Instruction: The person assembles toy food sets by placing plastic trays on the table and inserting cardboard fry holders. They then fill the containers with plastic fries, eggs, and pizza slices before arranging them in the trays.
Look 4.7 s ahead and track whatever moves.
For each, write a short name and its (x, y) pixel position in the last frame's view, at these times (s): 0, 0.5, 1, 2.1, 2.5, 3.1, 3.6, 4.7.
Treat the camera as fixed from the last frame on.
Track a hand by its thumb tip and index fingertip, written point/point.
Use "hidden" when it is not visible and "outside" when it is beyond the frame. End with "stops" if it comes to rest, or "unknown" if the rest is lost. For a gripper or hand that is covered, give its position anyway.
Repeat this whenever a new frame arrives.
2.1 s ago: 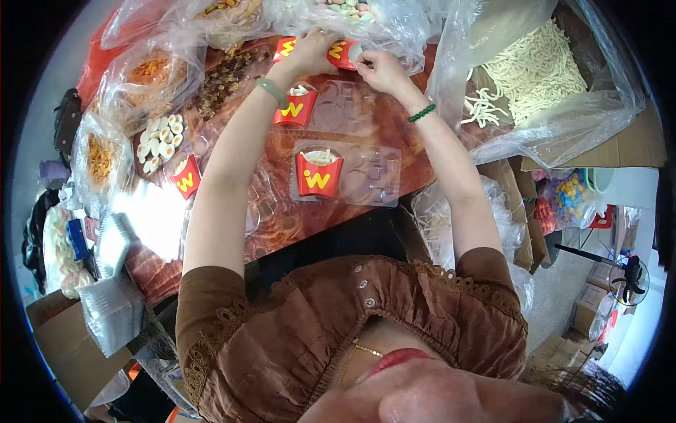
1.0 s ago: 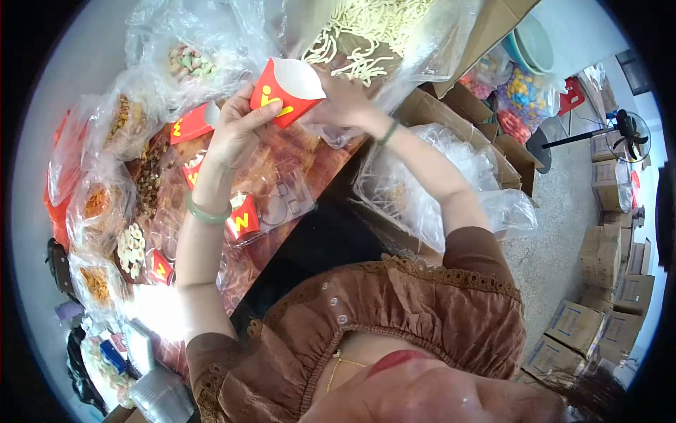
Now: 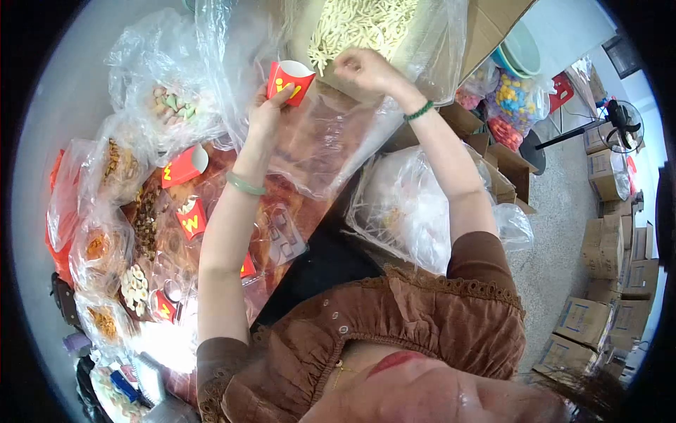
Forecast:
red cardboard fry holder: (289, 84) (304, 92) (301, 93) (317, 116) (321, 115) (330, 89) (330, 85) (326, 91)
bunch of plastic fries: hidden hidden hidden (347, 74) (339, 77) (333, 58) (334, 69) (327, 76)
left hand: (291, 84)/(285, 75) (303, 95)/(297, 84) (302, 102)/(298, 87) (319, 123)/(314, 112) (324, 123)/(319, 113) (337, 93)/(326, 85) (337, 89)/(324, 78) (328, 94)/(320, 79)
right hand: (334, 78)/(336, 62) (336, 54)/(343, 37) (382, 17)/(402, 4) (360, 91)/(346, 68) (346, 81)/(342, 68) (338, 60)/(342, 46) (336, 76)/(335, 64) (340, 68)/(339, 63)

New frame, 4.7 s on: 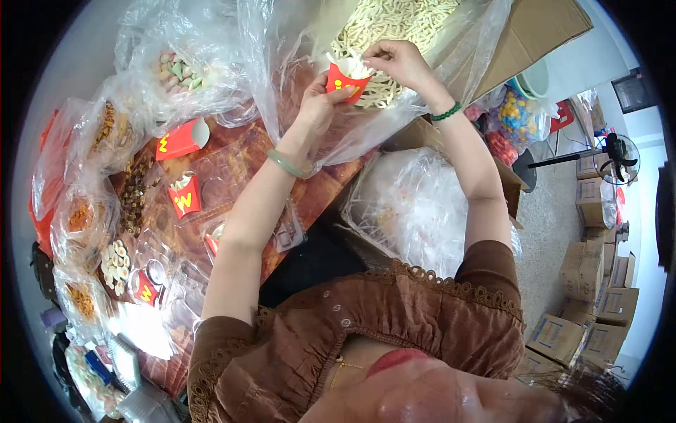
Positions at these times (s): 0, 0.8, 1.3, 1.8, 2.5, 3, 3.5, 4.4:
red cardboard fry holder: (348, 81) (347, 90) (337, 87) (338, 94) (292, 167) (196, 286) (170, 335) (180, 323)
bunch of plastic fries: (352, 67) (356, 77) (336, 69) (347, 80) (281, 142) (177, 270) (171, 294) (167, 318)
left hand: (351, 84)/(344, 68) (352, 95)/(347, 75) (336, 91)/(337, 76) (349, 98)/(338, 80) (306, 164)/(286, 140) (209, 279)/(189, 261) (204, 335)/(159, 348) (203, 318)/(176, 320)
right hand: (367, 60)/(365, 55) (356, 69)/(356, 73) (378, 48)/(374, 50) (345, 81)/(348, 72) (275, 149)/(274, 140) (190, 272)/(173, 267) (164, 327)/(163, 318) (170, 311)/(167, 307)

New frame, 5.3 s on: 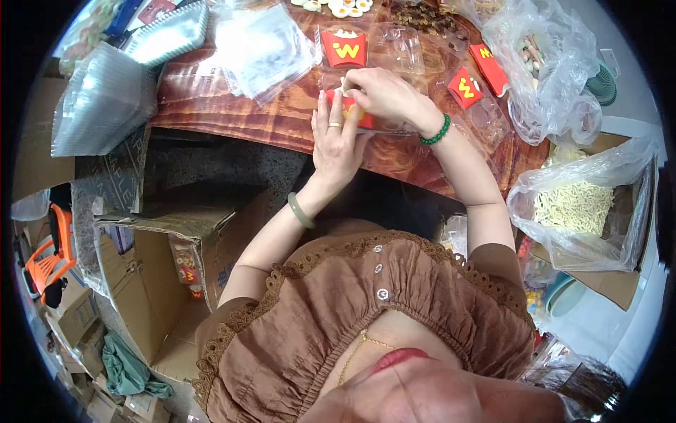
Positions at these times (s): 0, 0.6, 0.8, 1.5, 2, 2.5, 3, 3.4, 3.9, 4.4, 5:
bunch of plastic fries: (344, 87) (353, 94) stops
toy fried egg: hidden hidden hidden outside (388, 35) (377, 39) stops
toy fried egg: hidden hidden hidden hidden hidden outside (400, 87) (395, 96) (389, 108) stops
toy fried egg: hidden hidden hidden hidden hidden hidden hidden (395, 109) (492, 113) (487, 97) (487, 97)
toy fried egg: hidden hidden hidden hidden hidden hidden hidden (389, 115) (450, 147) (473, 147) (486, 161)
bunch of toy fried eggs: hidden hidden hidden outside outside outside (355, 44) (384, 116) (445, 147) (463, 146) (459, 187)
left hand: (365, 134)/(359, 103) (366, 131)/(355, 100) (370, 136)/(359, 98) (346, 13)/outside (365, 5)/outside outside (343, 32)/(365, 35) (387, 119)/(387, 102) (442, 139)/(445, 135) (470, 150)/(467, 135) (463, 197)/(468, 187)
right hand: (353, 93)/(350, 88) (353, 92)/(352, 88) (361, 49)/(359, 46) outside (385, 29)/(384, 26) (381, 1)/(381, 2) (406, 82)/(402, 81) (399, 100)/(402, 98) (497, 114)/(496, 109) (495, 115)/(488, 113) (487, 172)/(490, 165)

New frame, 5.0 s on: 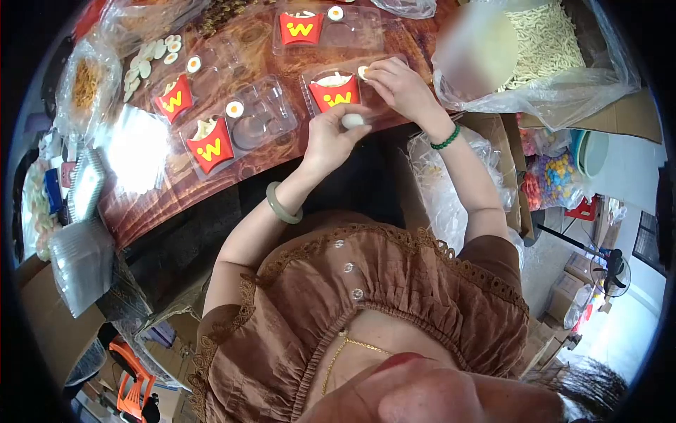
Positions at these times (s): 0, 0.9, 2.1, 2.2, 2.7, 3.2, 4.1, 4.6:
bunch of toy fried eggs: (353, 121) (82, 68) hidden hidden hidden hidden hidden hidden
handful of toy pizza slices: hidden hidden hidden hidden (82, 84) (83, 79) (128, 103) (147, 134)
toy pizza slice: hidden hidden hidden hidden hidden hidden (89, 122) (189, 78)
left hand: (366, 127)/(364, 112) (85, 64)/(86, 57) (105, 63)/(99, 57) (106, 62)/(98, 61) (71, 84)/(81, 77) (73, 89)/(82, 74) (113, 100)/(115, 86) (129, 125)/(137, 117)
right hand: (376, 82)/(371, 73) (301, 54)/(297, 47) (267, 54)/(262, 49) (256, 58)/(251, 54) (238, 64)/(233, 59) (176, 68)/(177, 66) (100, 107)/(99, 103) (190, 73)/(194, 71)

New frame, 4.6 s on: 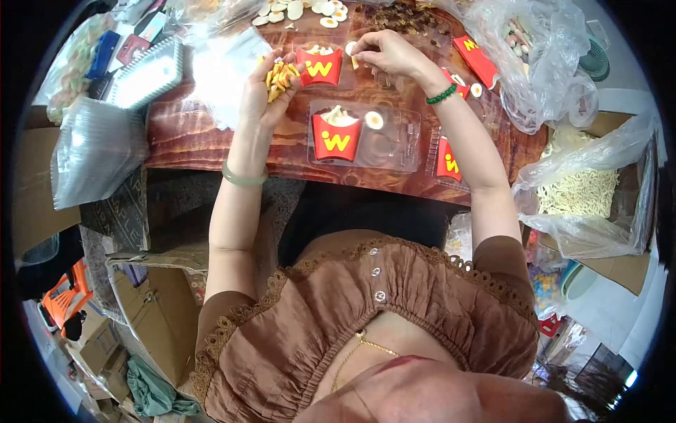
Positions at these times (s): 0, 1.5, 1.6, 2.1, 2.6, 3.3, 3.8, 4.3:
handful of toy pizza slices: (280, 78) (287, 88) (290, 88) (305, 84) (305, 83) (310, 86) (311, 88) (319, 92)
toy pizza slice: hidden (356, 49) (366, 64) stops
left hand: (268, 54)/(281, 53) (264, 70)/(289, 67) (268, 68)/(293, 65) (284, 64)/(310, 62) (284, 64)/(310, 59) (292, 67)/(320, 61) (297, 67)/(320, 65) (305, 68)/(328, 66)
right hand: (356, 57)/(357, 57) (360, 47)/(359, 44) (375, 68)/(376, 67) (374, 59)/(376, 55) (373, 64)/(373, 57) (378, 65)/(372, 61) (371, 76)/(371, 66) (355, 67)/(355, 59)

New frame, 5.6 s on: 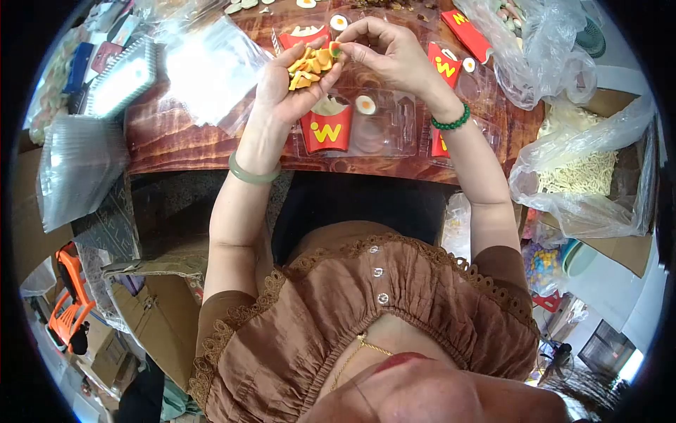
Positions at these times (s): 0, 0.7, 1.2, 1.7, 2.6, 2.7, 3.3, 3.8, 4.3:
handful of toy pizza slices: (311, 67) (303, 62) (315, 60) (317, 62) (356, 181) (357, 176) (356, 149) (354, 143) (353, 152)
toy pizza slice: (335, 50) (356, 53) (359, 55) stops
toy pizza slice: hidden hidden (333, 52) (335, 44) (365, 44) (364, 43) (364, 47) (370, 53) (370, 53)
left hand: (297, 46)/(325, 41) (291, 43)/(314, 39) (301, 38)/(323, 34) (308, 37)/(332, 34) (353, 151)/(379, 148) (354, 149)/(377, 146) (347, 124)/(368, 119) (338, 119)/(364, 110) (345, 128)/(367, 120)
right hand: (345, 46)/(340, 43) (366, 48)/(360, 42) (342, 48)/(337, 41) (352, 46)/(349, 39) (368, 46)/(361, 39) (373, 42)/(367, 34) (373, 47)/(363, 38) (380, 134)/(372, 124) (372, 125)/(364, 121)

